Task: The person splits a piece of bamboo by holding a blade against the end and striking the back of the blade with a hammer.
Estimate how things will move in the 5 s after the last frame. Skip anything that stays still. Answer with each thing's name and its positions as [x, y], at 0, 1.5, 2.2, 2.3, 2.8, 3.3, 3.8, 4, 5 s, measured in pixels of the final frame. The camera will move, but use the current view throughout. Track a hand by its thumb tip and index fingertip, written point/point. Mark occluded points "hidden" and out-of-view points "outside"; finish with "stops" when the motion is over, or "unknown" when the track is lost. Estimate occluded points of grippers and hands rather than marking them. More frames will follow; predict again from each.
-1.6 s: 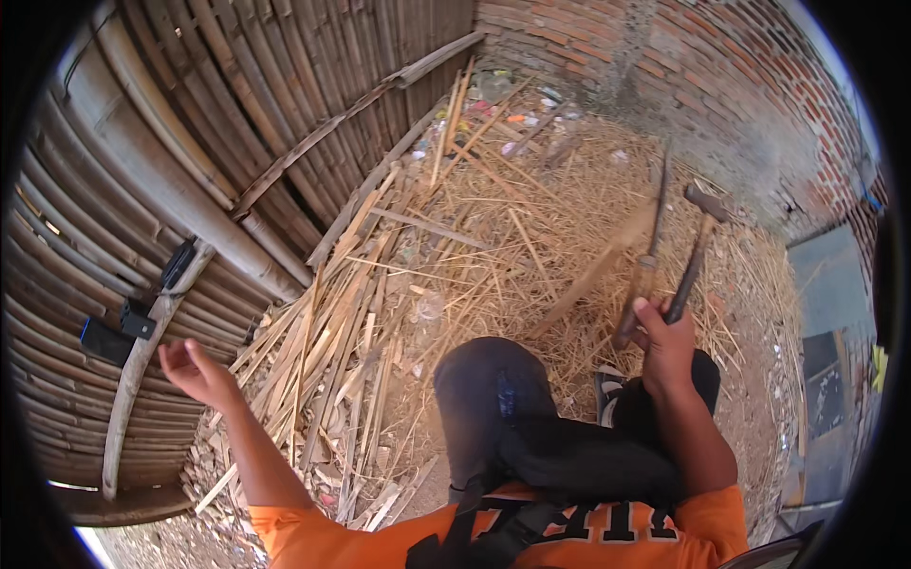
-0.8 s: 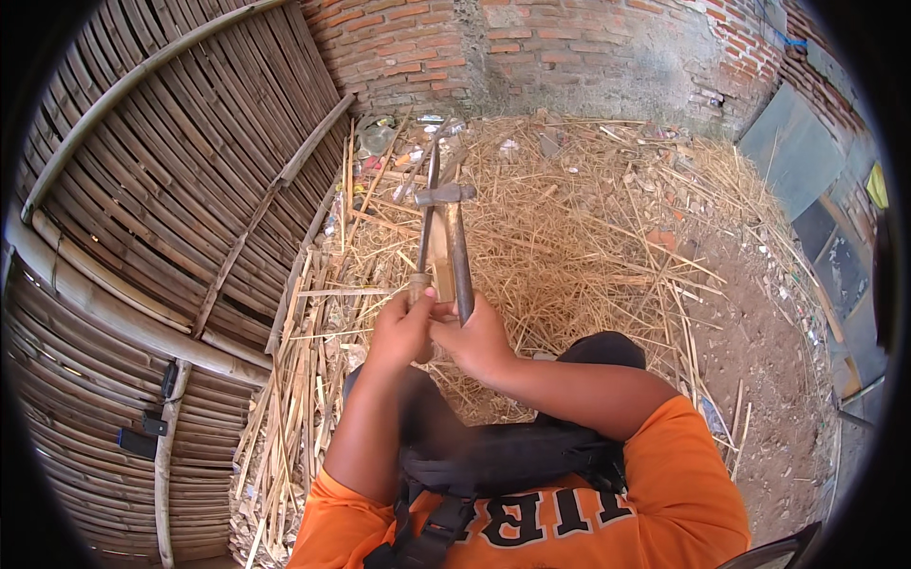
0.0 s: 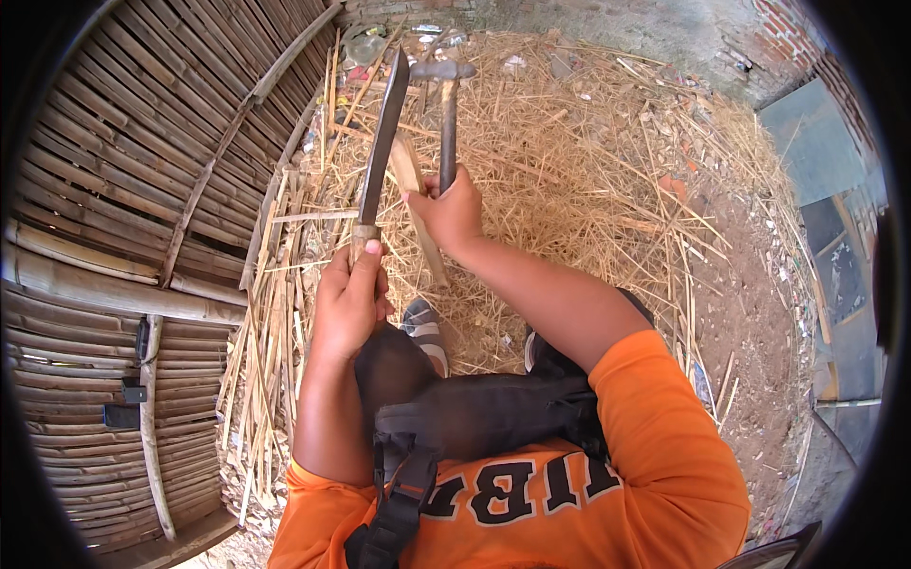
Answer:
machete with wooden handle: [377, 174] [443, 135] [448, 146] [449, 146] [457, 155] [460, 153] [467, 160] [464, 152] [461, 164]
hammer with dark handle: [448, 125] [582, 42] outside outside [559, 74] [561, 73] [571, 65] [630, 19] [561, 98]
bamboo piece: [419, 213] [474, 188] [474, 191] [475, 192] [481, 195] stops
left hand: [372, 240]/[381, 260] [425, 219]/[417, 234] [427, 231]/[413, 250] [431, 228]/[416, 249] [439, 232]/[428, 250] [438, 234]/[426, 243] [441, 248]/[429, 256] [434, 242]/[426, 252] [443, 238]/[433, 251]
right hand: [407, 194]/[433, 177] [615, 110]/[621, 90] [665, 44]/[656, 55] [641, 77]/[641, 78] [620, 111]/[628, 105] [618, 117]/[627, 98] [625, 114]/[630, 96] [659, 107]/[660, 88] [608, 146]/[619, 127]

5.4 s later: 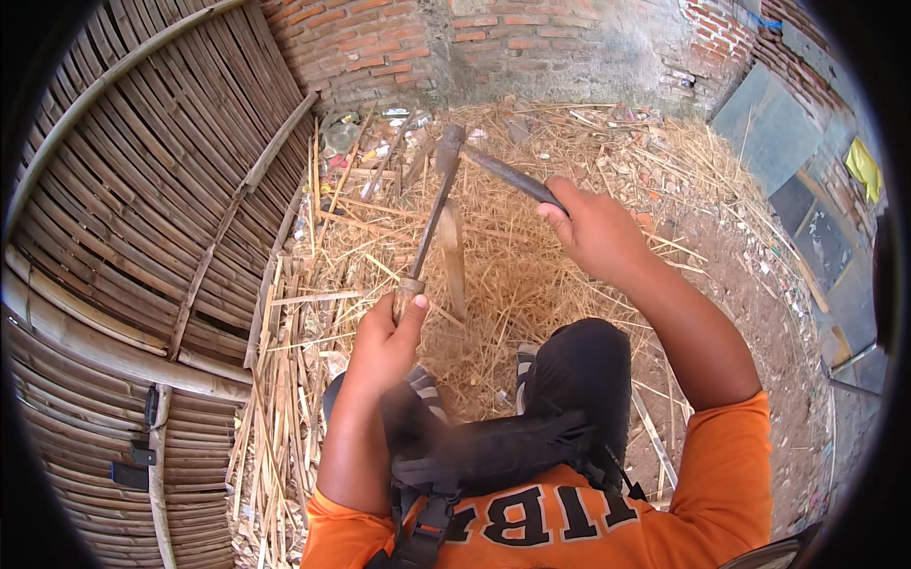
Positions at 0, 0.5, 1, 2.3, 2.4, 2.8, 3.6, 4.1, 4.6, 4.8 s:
machete with wooden handle: [430, 230] [445, 230] [444, 228] [480, 241] [480, 235] [516, 224] [489, 211] [499, 217] stops
hammer with dark handle: [501, 171] [495, 186] [512, 130] [515, 233] [514, 231] [559, 207] [530, 197] [538, 201] [525, 211] [530, 206]
bamboo piece: [453, 259] [461, 262] [457, 263] [458, 246] [454, 251] [454, 269] [435, 267] [441, 271] stops
black smartphone: [130, 475] [130, 475] [130, 475] [130, 475] [130, 475] [130, 475] [131, 479] [130, 483] [137, 531] [139, 526]
left hand: [422, 299]/[416, 315] [432, 305]/[425, 317] [430, 304]/[420, 315] [493, 259]/[507, 267] [484, 261]/[489, 264] [163, 441]/[151, 462] [142, 474]/[133, 498] [139, 476]/[134, 496] [142, 520]/[140, 542] [147, 516]/[143, 537]
right hand: [540, 206]/[553, 197] [537, 212]/[551, 198] [553, 181]/[566, 173] [487, 307]/[506, 290] [489, 305]/[507, 288] [516, 263]/[543, 261] [488, 251]/[511, 255] [494, 250]/[516, 256] [485, 253]/[503, 261] [486, 250]/[509, 251]

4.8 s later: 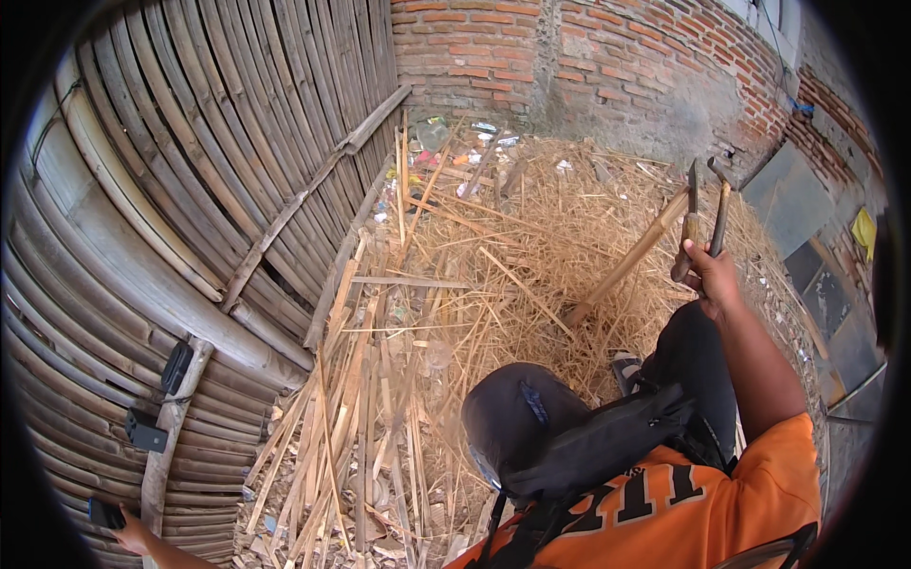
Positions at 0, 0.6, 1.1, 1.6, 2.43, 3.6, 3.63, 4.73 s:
machete with wooden handle: [690, 219] [688, 218] [685, 215] [661, 218] [626, 193] [631, 201] [631, 200] [620, 192]
hammer with dark handle: [720, 215] [717, 211] [714, 210] [688, 202] [713, 178] [689, 199] [691, 197] [712, 166]
bamboo piece: [631, 259] [627, 259] [625, 255] [641, 246] [646, 243] [652, 242] [652, 241] [640, 235]
left hand: [120, 503]/[109, 527] [126, 504]/[118, 529] [125, 508]/[133, 552] [547, 315]/[530, 297] [619, 219]/[582, 237] [616, 243]/[593, 233] [616, 243]/[593, 232] [604, 242]/[581, 228]
right hand: [686, 241]/[692, 247] [683, 239]/[693, 245] [681, 237]/[690, 244] [647, 233]/[663, 235] [732, 211]/[725, 214] [710, 220]/[699, 212] [713, 217]/[701, 210] [723, 203]/[718, 187]

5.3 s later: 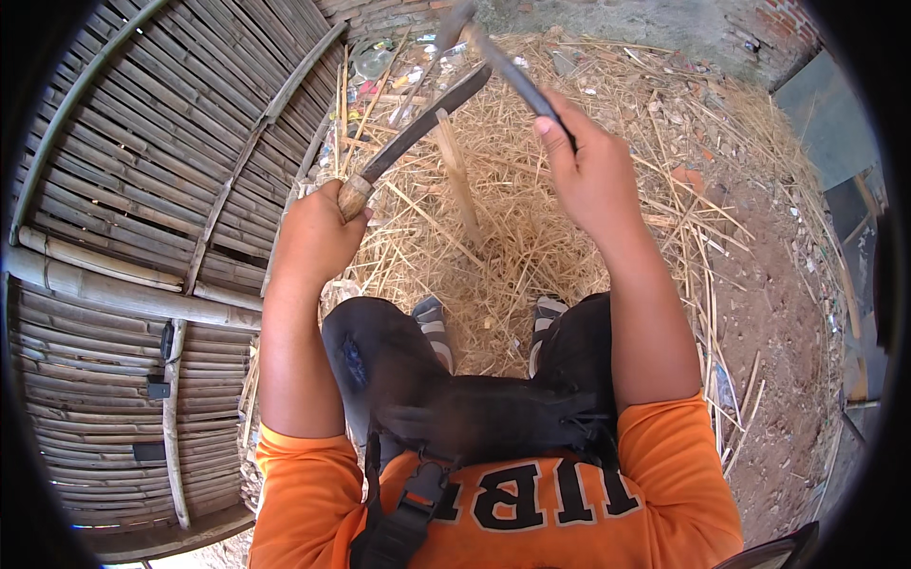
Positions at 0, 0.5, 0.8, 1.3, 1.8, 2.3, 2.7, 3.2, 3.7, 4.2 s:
machete with wooden handle: [410, 137] [411, 133] [404, 132] [398, 132] [409, 139] [346, 114] [455, 132] [381, 138] [324, 110] [423, 100]
hammer with dark handle: [511, 74] [566, 61] [519, 75] [511, 70] [576, 55] [605, 56] [592, 64] [637, 42] outside [577, 21]
bamboo piece: [457, 174] [457, 173] [453, 173] [447, 174] [454, 175] [421, 152] [475, 179] [427, 178] [395, 139] [453, 147]
left hand: [365, 214]/[346, 202] [366, 211]/[346, 204] [361, 209]/[341, 203] [359, 213]/[338, 203] [371, 214]/[349, 204] [324, 196]/[304, 189] [391, 203]/[381, 184] [346, 218]/[329, 207] [291, 215]/[277, 212] [358, 190]/[348, 175]
right hand: [542, 121]/[541, 96] [564, 105]/[565, 73] [560, 122]/[558, 94] [547, 124]/[544, 97] [574, 101]/[574, 70] [609, 92]/[613, 68] [611, 105]/[610, 72] [665, 118]/[652, 71] [661, 23]/outside [621, 88]/[615, 50]

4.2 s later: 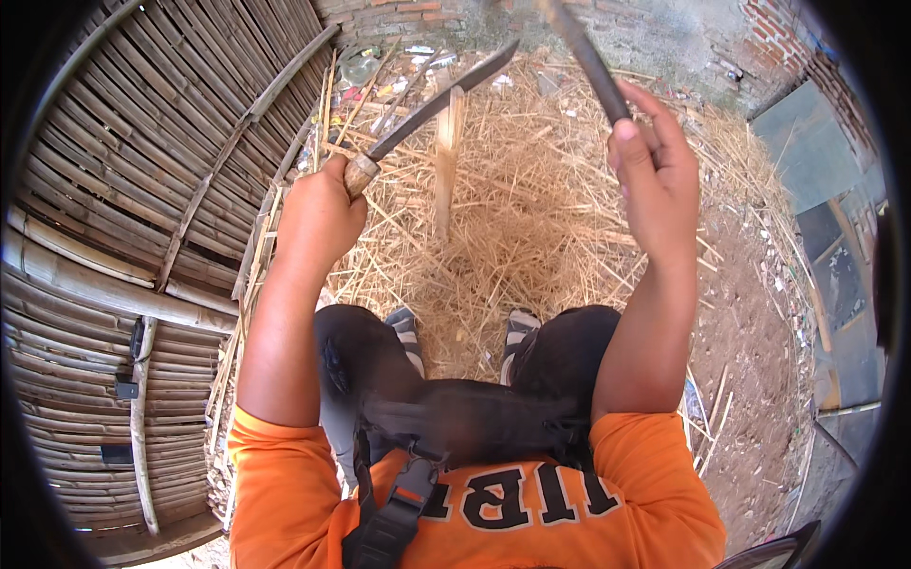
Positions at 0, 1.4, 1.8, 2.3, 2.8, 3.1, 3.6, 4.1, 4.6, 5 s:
machete with wooden handle: [423, 114] [375, 137] [378, 135] [381, 137] [377, 141] [372, 143] [382, 143] [373, 140] [366, 139] [386, 140]
hammer with dark handle: [587, 57] [541, 51] [533, 58] [555, 36] [545, 41] [558, 37] [567, 58] [484, 105] [489, 98] [476, 121]
bamboo piece: [447, 162] [419, 175] [420, 176] [420, 175] [416, 177] [415, 179] [424, 177] [418, 173] [417, 176] [428, 175]
left hand: [351, 197]/[341, 181] [305, 221]/[300, 191] [311, 219]/[303, 195] [311, 222]/[305, 191] [311, 227]/[304, 205] [311, 227]/[301, 211] [318, 225]/[309, 208] [310, 219]/[299, 204] [311, 217]/[300, 202] [338, 212]/[310, 207]
right hand: [620, 122]/[616, 86] [577, 126]/[572, 92] [574, 124]/[568, 91] [576, 120]/[573, 83] [559, 130]/[555, 99] [575, 120]/[573, 84] [561, 126]/[563, 88] [527, 136]/[523, 109] [526, 148]/[524, 149] [516, 155]/[512, 150]

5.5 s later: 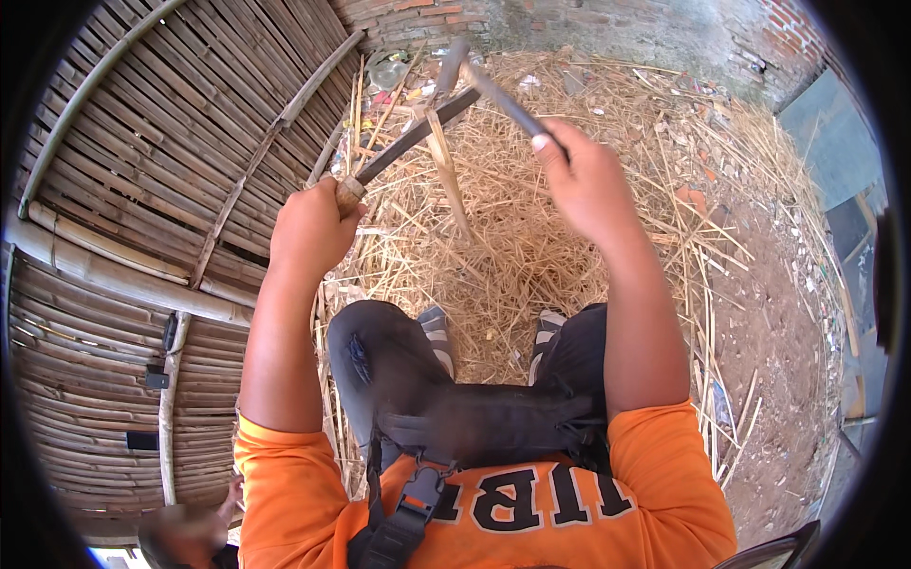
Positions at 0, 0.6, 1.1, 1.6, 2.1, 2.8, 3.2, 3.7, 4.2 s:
machete with wooden handle: [400, 147] [405, 131] [391, 132] [410, 135] [407, 140] [399, 149] [405, 153] [419, 162] [416, 173]
hammer with dark handle: [501, 100] [579, 68] [530, 55] [559, 55] [515, 96] [528, 62] [510, 69] [537, 60] [501, 139]
left hand: [362, 209]/[335, 204] [370, 199]/[343, 196] [360, 202]/[336, 198] [370, 204]/[346, 199] [365, 207]/[343, 202] [357, 218]/[338, 211] [359, 219]/[341, 209] [372, 225]/[349, 221] [379, 225]/[355, 224]
right hand: [543, 139]/[537, 131] [571, 115]/[561, 98] [563, 123]/[555, 99] [566, 115]/[562, 88] [550, 128]/[547, 104] [556, 120]/[550, 90] [551, 124]/[547, 96] [569, 118]/[568, 98] [534, 170]/[536, 181]

